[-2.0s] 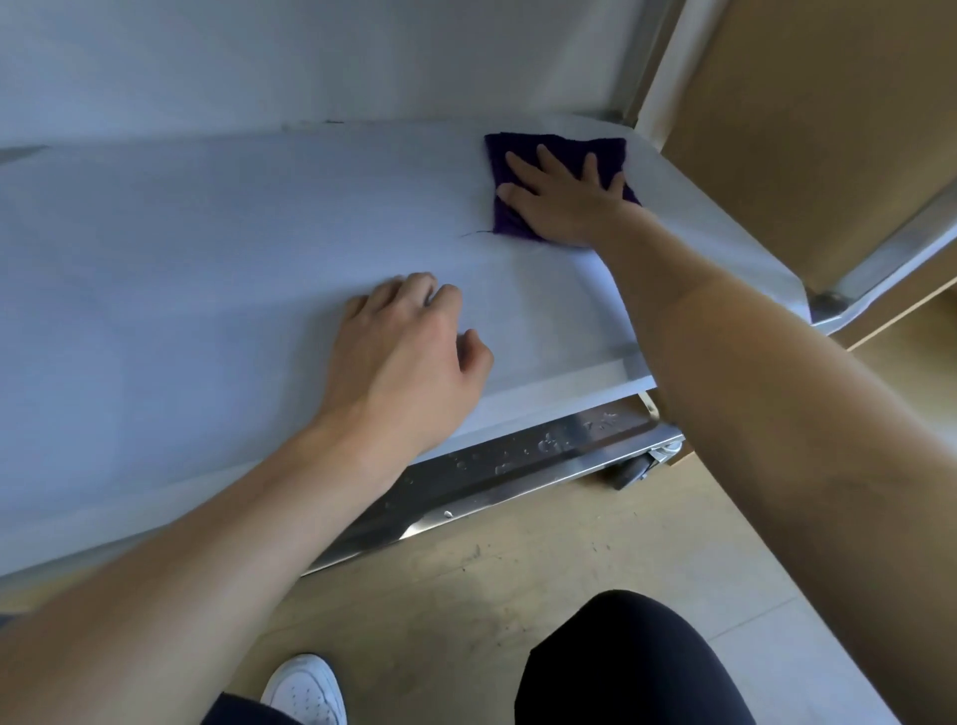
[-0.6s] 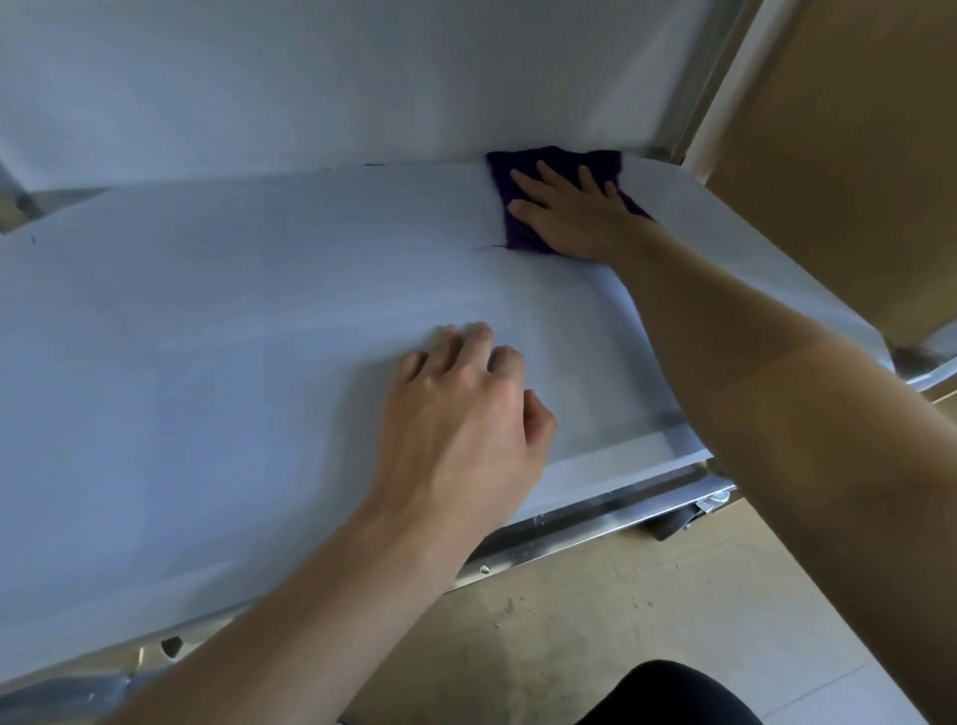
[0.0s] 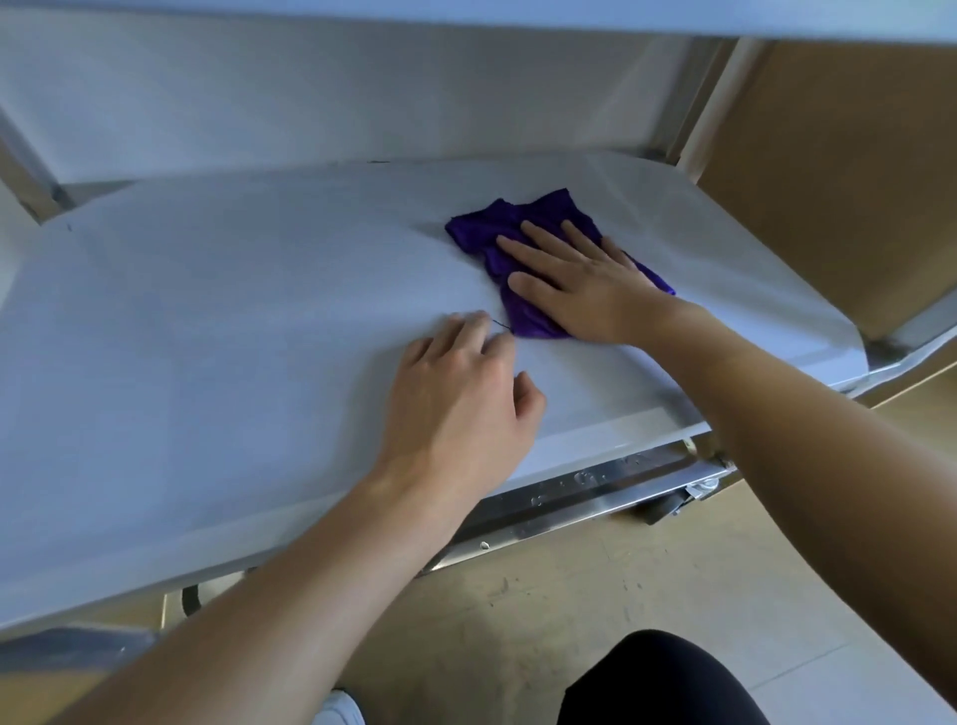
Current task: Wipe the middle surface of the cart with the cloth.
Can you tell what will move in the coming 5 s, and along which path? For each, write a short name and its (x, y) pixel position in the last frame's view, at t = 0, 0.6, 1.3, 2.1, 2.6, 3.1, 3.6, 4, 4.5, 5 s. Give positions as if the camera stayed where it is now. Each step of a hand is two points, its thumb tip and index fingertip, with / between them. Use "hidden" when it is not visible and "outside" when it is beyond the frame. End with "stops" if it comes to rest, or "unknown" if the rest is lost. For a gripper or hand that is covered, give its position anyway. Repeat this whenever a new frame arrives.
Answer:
purple cloth: (547, 263) (456, 198) (525, 189) (625, 180) (634, 197) (649, 293) (677, 305) (793, 297) (666, 273) (638, 263)
left hand: (514, 380)/(496, 361) (493, 374)/(480, 379) (468, 366)/(467, 349) (490, 360)/(486, 347) (495, 365)/(488, 358) (502, 355)/(488, 326) (590, 386)/(582, 374) (617, 391)/(605, 376) (596, 378)/(596, 363) (455, 384)/(453, 352)
right hand: (516, 274)/(507, 229) (407, 203)/(411, 170) (492, 196)/(496, 172) (595, 174)/(597, 175) (599, 199)/(609, 178) (600, 296)/(606, 253) (637, 306)/(639, 263) (748, 285)/(758, 260) (624, 259)/(628, 229) (590, 254)/(600, 218)

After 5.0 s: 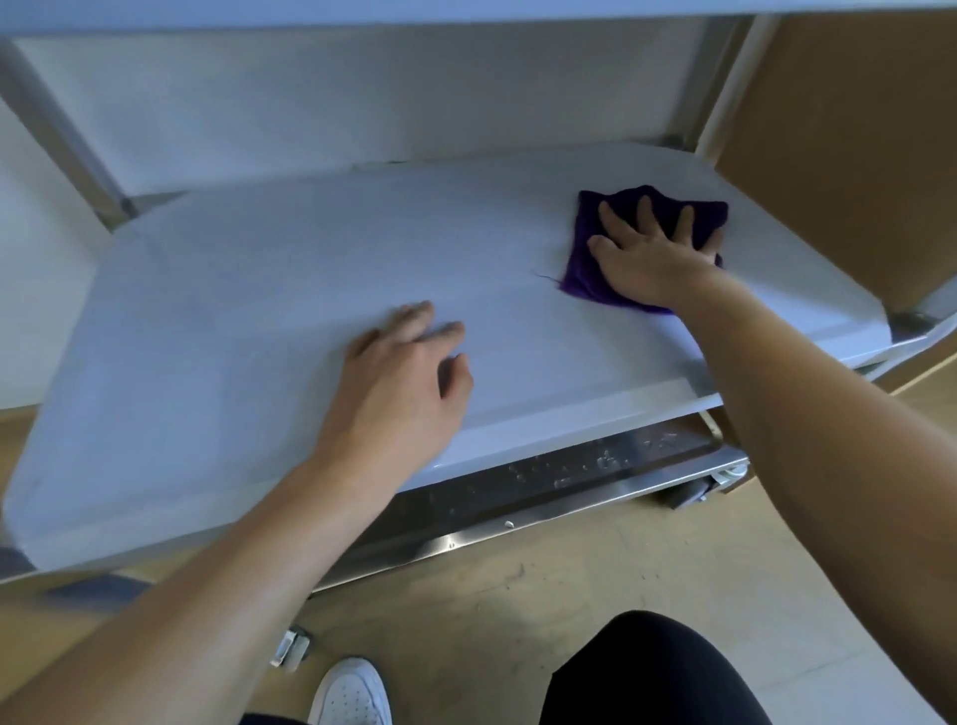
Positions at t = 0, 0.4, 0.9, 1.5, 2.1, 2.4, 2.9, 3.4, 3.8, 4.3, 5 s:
purple cloth: (644, 247) (452, 227) (472, 204) (539, 301) (528, 326) (538, 326) (541, 326) (528, 287) (501, 323) (476, 332) (342, 589)
left hand: (458, 357)/(458, 330) (456, 355)/(459, 328) (457, 356)/(460, 323) (450, 345)/(443, 333) (480, 309)/(448, 331) (478, 303)/(473, 304) (486, 327)/(482, 265) (447, 218)/(439, 209) (429, 272)/(416, 248) (362, 321)/(364, 321) (203, 569)/(192, 611)
right hand: (595, 239)/(607, 205) (405, 225)/(405, 190) (439, 200)/(444, 171) (500, 303)/(494, 255) (579, 296)/(595, 292) (577, 293)/(578, 265) (589, 302)/(566, 264) (588, 248)/(588, 249) (548, 273)/(554, 240) (422, 333)/(465, 287) (321, 596)/(331, 538)

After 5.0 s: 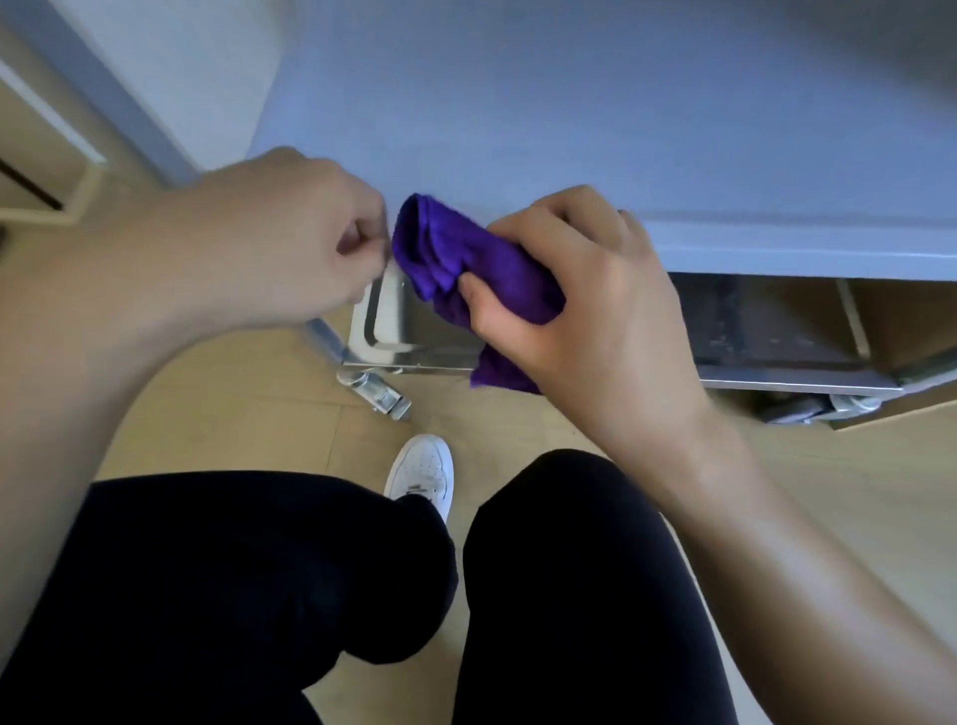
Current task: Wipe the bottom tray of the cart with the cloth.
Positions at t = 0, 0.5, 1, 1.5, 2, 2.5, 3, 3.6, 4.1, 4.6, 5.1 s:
purple cloth: (486, 284) (443, 337) (421, 321) (406, 326) (415, 307) (442, 281) (482, 293) (443, 302) (572, 314) (517, 325) (581, 288)
left hand: (380, 244)/(369, 272) (364, 341)/(366, 350) (384, 363)/(372, 355) (340, 373)/(360, 380) (345, 379)/(367, 378) (356, 372)/(378, 353) (348, 397)/(367, 375) (382, 380)/(373, 375) (460, 361)/(464, 363) (450, 361)/(452, 367) (467, 351)/(470, 335)
right hand: (474, 273)/(483, 246) (436, 333)/(444, 312) (405, 310)/(422, 290) (404, 334)/(392, 309) (412, 311)/(407, 285) (433, 286)/(433, 260) (478, 300)/(484, 272) (440, 310)/(442, 281) (569, 323)/(577, 294) (508, 336)/(510, 306) (567, 295)/(574, 270)

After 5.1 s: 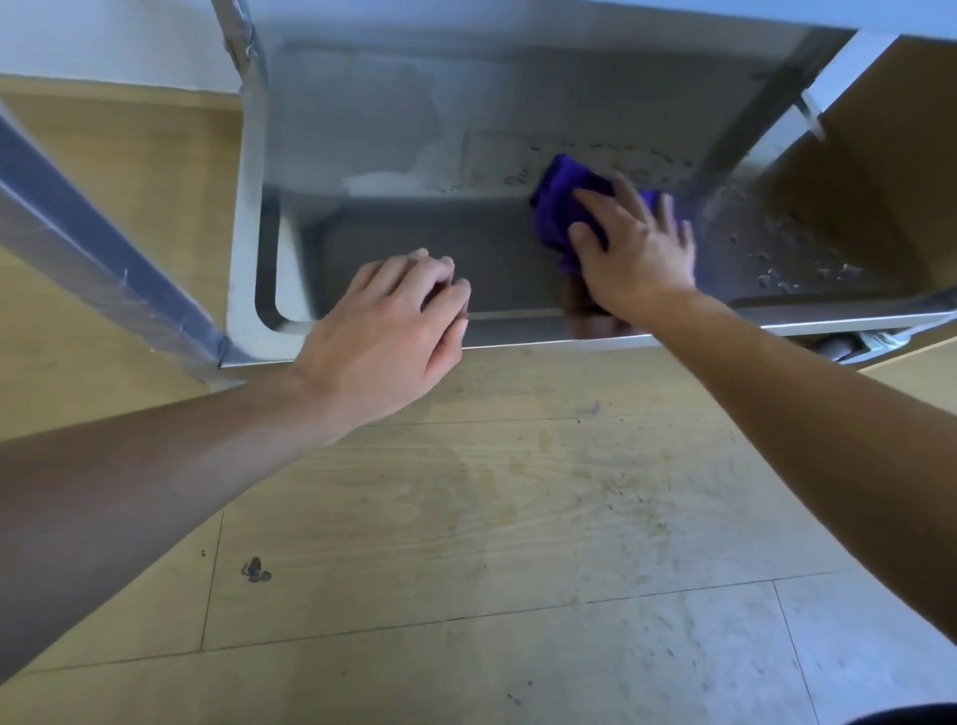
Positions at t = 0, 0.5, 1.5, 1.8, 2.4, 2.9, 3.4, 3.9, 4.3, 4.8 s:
purple cloth: (594, 214) (613, 171) (510, 139) (509, 134) (342, 188) (517, 167) (542, 214) (739, 249) (686, 258) (809, 256)
left hand: (452, 312)/(447, 290) (453, 310)/(448, 286) (457, 314)/(452, 287) (459, 315)/(454, 285) (463, 314)/(460, 285) (466, 317)/(462, 285) (489, 319)/(487, 287) (648, 345)/(639, 330) (634, 355)/(638, 321) (631, 365)/(635, 320)
right hand: (578, 223)/(578, 190) (610, 178)/(612, 150) (497, 148)/(493, 119) (511, 141)/(508, 114) (360, 199)/(334, 168) (517, 180)/(509, 147) (552, 229)/(540, 194) (748, 270)/(745, 234) (683, 282)/(678, 245) (795, 268)/(801, 238)

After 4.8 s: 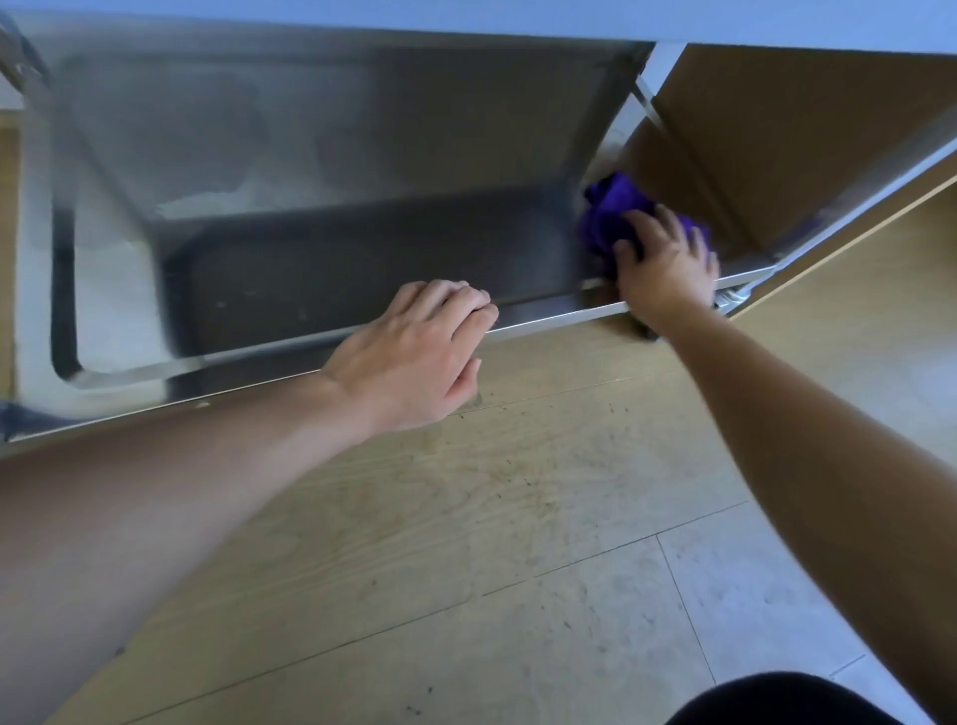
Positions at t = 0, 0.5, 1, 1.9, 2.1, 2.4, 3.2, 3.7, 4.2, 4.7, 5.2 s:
purple cloth: (636, 230) (537, 246) (677, 216) (505, 189) (575, 188) (603, 174) (572, 144) (584, 143) (461, 131) (605, 136) (563, 146)
left hand: (470, 357)/(475, 312) (520, 346)/(528, 306) (537, 327)/(557, 298) (512, 298)/(502, 302) (515, 293)/(504, 306) (518, 296)/(506, 305) (519, 299)/(510, 307) stops
right hand: (623, 243)/(628, 214) (545, 266)/(538, 231) (667, 220)/(674, 195) (501, 206)/(494, 176) (584, 197)/(584, 170) (591, 176)/(590, 149) (555, 150)/(554, 121) (582, 149)/(581, 125) (461, 143)/(451, 112) (592, 140)/(590, 120) (557, 153)/(559, 127)

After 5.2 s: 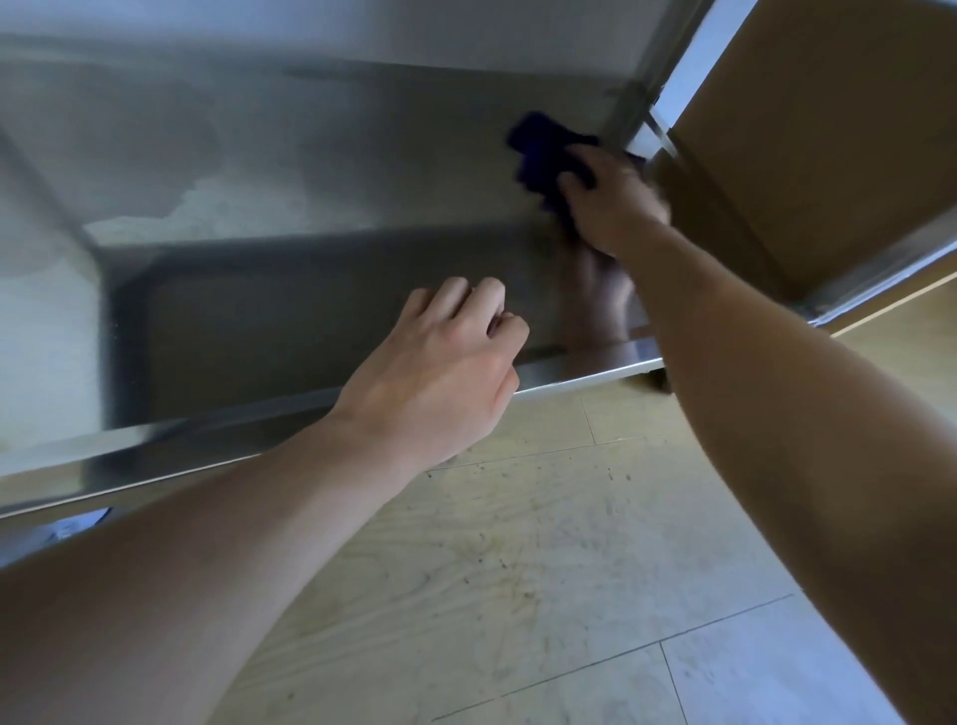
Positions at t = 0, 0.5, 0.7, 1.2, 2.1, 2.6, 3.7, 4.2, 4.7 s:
purple cloth: (568, 169) (534, 216) (694, 238) (545, 258) (504, 220) (442, 268) (281, 199) (476, 220) (662, 263)
left hand: (495, 348)/(489, 346) (497, 350)/(487, 349) (499, 344)/(489, 348) (396, 348)/(411, 356) (162, 398)/(211, 389) (157, 394)/(208, 388) (152, 399)/(206, 387) (257, 374)/(275, 389) (405, 378)/(417, 386)
right hand: (561, 175)/(565, 148) (537, 234)/(538, 197) (685, 248)/(693, 220) (537, 276)/(545, 239) (493, 239)/(500, 200) (450, 288)/(458, 245) (286, 231)/(282, 189) (478, 236)/(490, 178) (667, 278)/(677, 242)

